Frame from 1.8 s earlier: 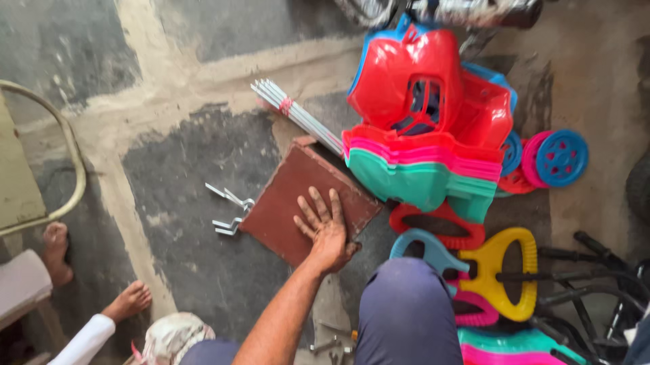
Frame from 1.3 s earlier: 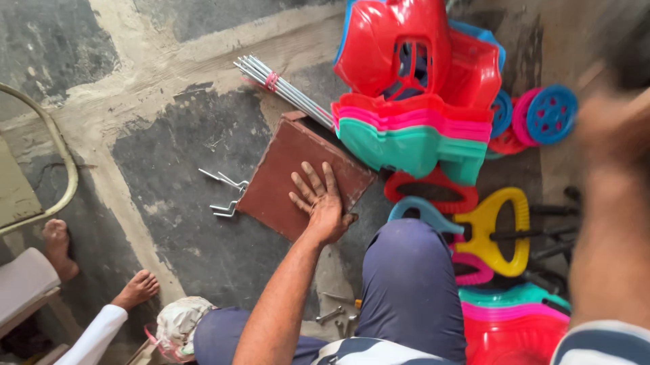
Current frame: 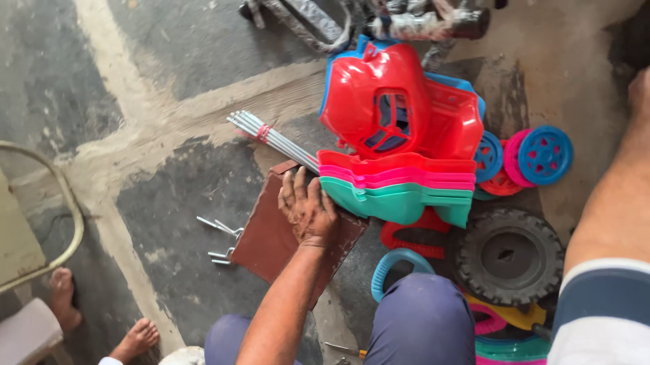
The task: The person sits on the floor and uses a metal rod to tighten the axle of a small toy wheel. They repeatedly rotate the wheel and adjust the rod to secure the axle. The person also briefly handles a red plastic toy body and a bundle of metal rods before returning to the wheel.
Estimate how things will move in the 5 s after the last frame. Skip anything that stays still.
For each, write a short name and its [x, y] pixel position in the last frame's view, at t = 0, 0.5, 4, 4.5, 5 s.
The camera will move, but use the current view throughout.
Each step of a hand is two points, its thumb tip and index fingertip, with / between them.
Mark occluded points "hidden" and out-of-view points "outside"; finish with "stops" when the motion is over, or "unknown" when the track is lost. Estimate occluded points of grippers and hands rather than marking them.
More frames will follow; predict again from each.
black toy wheel: hidden [482, 132] [280, 156] stops
left hand: [327, 193]/[320, 180] [311, 194]/[301, 178] [319, 223]/[308, 206] [297, 307]/[278, 291] outside

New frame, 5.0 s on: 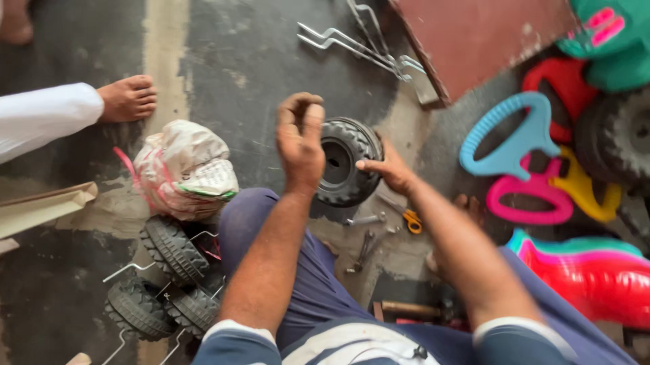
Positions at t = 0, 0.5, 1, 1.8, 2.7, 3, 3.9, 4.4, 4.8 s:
black toy wheel: [341, 162] [327, 153] stops
bent metal axle rod: hidden [370, 61] [359, 56] [385, 96] [388, 146] [369, 161] [349, 158] [324, 145] [352, 163]
left hand: [314, 112]/[310, 103] [335, 108]/[331, 106] [336, 90]/[332, 89] [306, 115]/[307, 107] [350, 127]/[365, 113] [346, 127]/[359, 125] [316, 119]/[332, 116] [287, 111]/[300, 106] [333, 125]/[350, 123]
right hand: [360, 164]/[368, 129] [392, 88]/[395, 80] [376, 115]/[374, 99] [390, 145]/[400, 142] [431, 192]/[418, 186] [393, 173]/[385, 177] [383, 184]/[370, 179] [415, 205]/[417, 195] [372, 192]/[374, 177]

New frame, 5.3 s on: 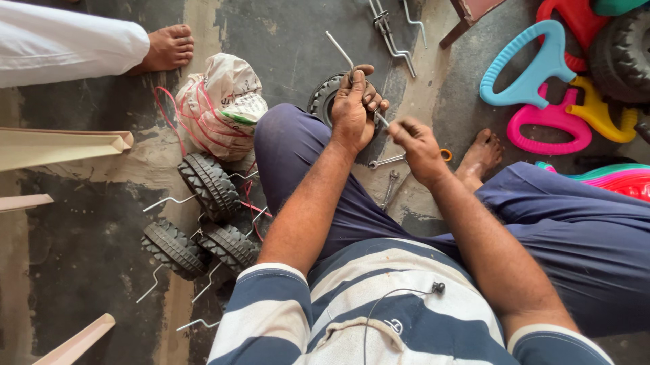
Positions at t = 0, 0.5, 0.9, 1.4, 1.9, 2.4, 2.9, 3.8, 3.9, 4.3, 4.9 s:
bent metal axle rod: [373, 109] [373, 110] [373, 108] [367, 108] [348, 112] [334, 106] [383, 116] [320, 120] [305, 115] [326, 107] [488, 105]
square metal washer: hidden hidden hidden hidden hidden hidden [388, 122] [403, 132] [409, 129] [431, 117] [441, 121]
left hand: [357, 72]/[370, 70] [357, 71]/[370, 69] [355, 71]/[368, 69] [343, 70]/[356, 67] [313, 78]/[324, 74] [297, 74]/[306, 70] [370, 84]/[386, 82] [272, 92]/[281, 83] [271, 91]/[281, 83] [314, 82]/[324, 81] [510, 162]/[524, 122]
right hand: [393, 130]/[397, 124] [396, 128]/[394, 124] [390, 136]/[403, 119] [390, 132]/[381, 139] [412, 167]/[414, 160] [439, 130]/[432, 137] [388, 127]/[386, 118] [405, 132]/[402, 134] [416, 129]/[417, 128] [425, 126]/[432, 114] [508, 123]/[496, 106]

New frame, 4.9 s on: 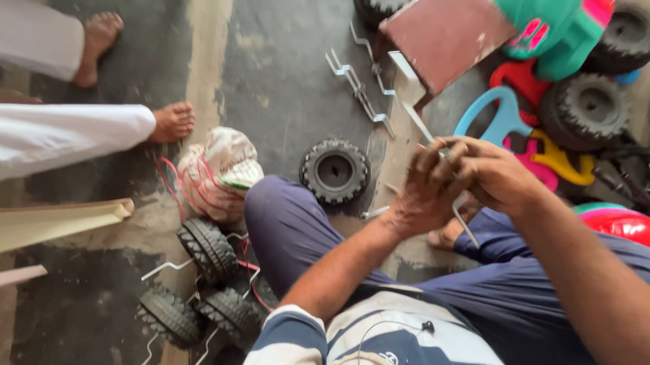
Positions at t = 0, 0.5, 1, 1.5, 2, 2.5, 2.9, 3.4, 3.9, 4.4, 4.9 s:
black toy wheel: [334, 171] [340, 169] [368, 146] [343, 152] [345, 158] [355, 164] [354, 157] [355, 153] [351, 157] [361, 153] [375, 136]
bent metal axle rod: [437, 150] [454, 162] [465, 132] [414, 171] [395, 172] [386, 179] [387, 164] [380, 171] [371, 188] [394, 166] [404, 159]
left hand: [465, 196]/[466, 162] [372, 182]/[355, 167] [347, 140]/[347, 143] [339, 140]/[313, 130] [343, 149]/[320, 134] [356, 155]/[328, 132] [357, 151]/[330, 127] [362, 153]/[340, 125] [355, 144]/[321, 131] [363, 157]/[332, 132] [384, 161]/[344, 136]
right hand: [454, 164]/[443, 151] [482, 181]/[483, 149] [490, 169]/[484, 149] [445, 191]/[440, 179] [426, 189]/[414, 175] [409, 180]/[406, 181] [412, 171]/[414, 169] [400, 174]/[405, 174] [392, 206]/[395, 206] [416, 174]/[415, 174] [431, 169]/[430, 166]

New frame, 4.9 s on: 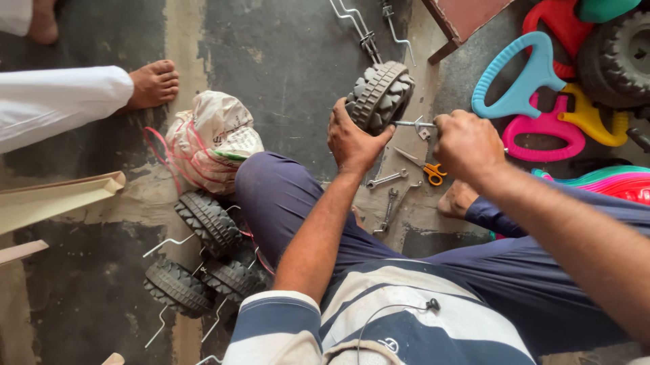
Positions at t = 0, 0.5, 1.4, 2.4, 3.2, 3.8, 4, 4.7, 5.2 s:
black toy wheel: [380, 98] [366, 99] [406, 125] [414, 138] [411, 123] [399, 106] [360, 106] [354, 97] [373, 95]
bent metal axle rod: [412, 124] [423, 112] [443, 125] [425, 139] [414, 109] [373, 106] [386, 106] [374, 94] [397, 93]
square metal washer: [424, 133] [424, 133] [424, 133] [424, 133] [424, 133] [424, 133] [424, 133] [454, 110] [485, 87]
left hand: [390, 127]/[345, 98] [367, 123]/[319, 103] [405, 147]/[360, 117] [406, 138]/[368, 122] [376, 137]/[339, 107] [407, 165]/[381, 123] [355, 135]/[342, 110] [341, 123]/[338, 107] [356, 121]/[357, 95]
right hand: [442, 136]/[442, 132] [470, 123]/[456, 108] [468, 128]/[467, 122] [431, 151]/[434, 146] [445, 119]/[453, 91] [446, 68]/[447, 59] [505, 25]/[496, 36] [424, 140]/[424, 128] [496, 82]/[489, 79]

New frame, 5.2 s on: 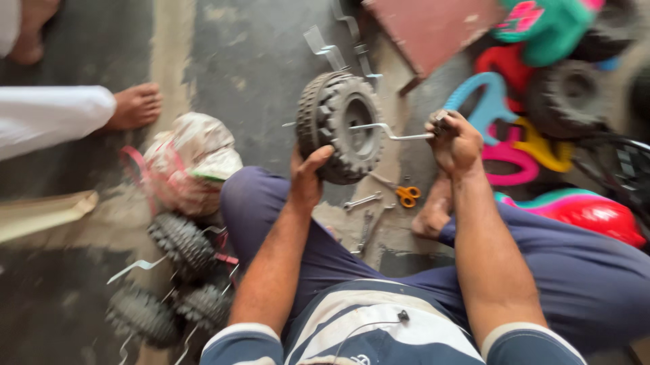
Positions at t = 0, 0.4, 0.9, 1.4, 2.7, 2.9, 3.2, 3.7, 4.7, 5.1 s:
black toy wheel: [340, 128] [349, 133] [352, 135] [354, 131] [351, 131] [352, 132] [367, 138] [377, 151] [358, 136] [364, 141]
bent metal axle rod: [361, 127] [371, 132] [373, 133] [374, 130] [372, 130] [373, 130] [384, 137] [398, 156] [379, 131] [384, 136]
square metal washer: [435, 124] [446, 146] [445, 146] [446, 147] [443, 143] [441, 142] [407, 158] [389, 160] [369, 139] [374, 143]
left hand: [325, 150]/[326, 128] [331, 154]/[332, 129] [330, 154]/[336, 128] [332, 150]/[337, 124] [329, 148]/[336, 122] [330, 149]/[339, 125] [331, 152]/[350, 132] [337, 161]/[362, 144] [325, 146]/[340, 127] [331, 149]/[348, 132]
right hand: [445, 120]/[439, 118] [452, 142]/[453, 127] [454, 140]/[452, 130] [456, 140]/[452, 138] [437, 151]/[447, 133] [435, 151]/[444, 132] [408, 163]/[415, 147] [394, 166]/[398, 148] [449, 144]/[453, 134] [451, 153]/[458, 145]

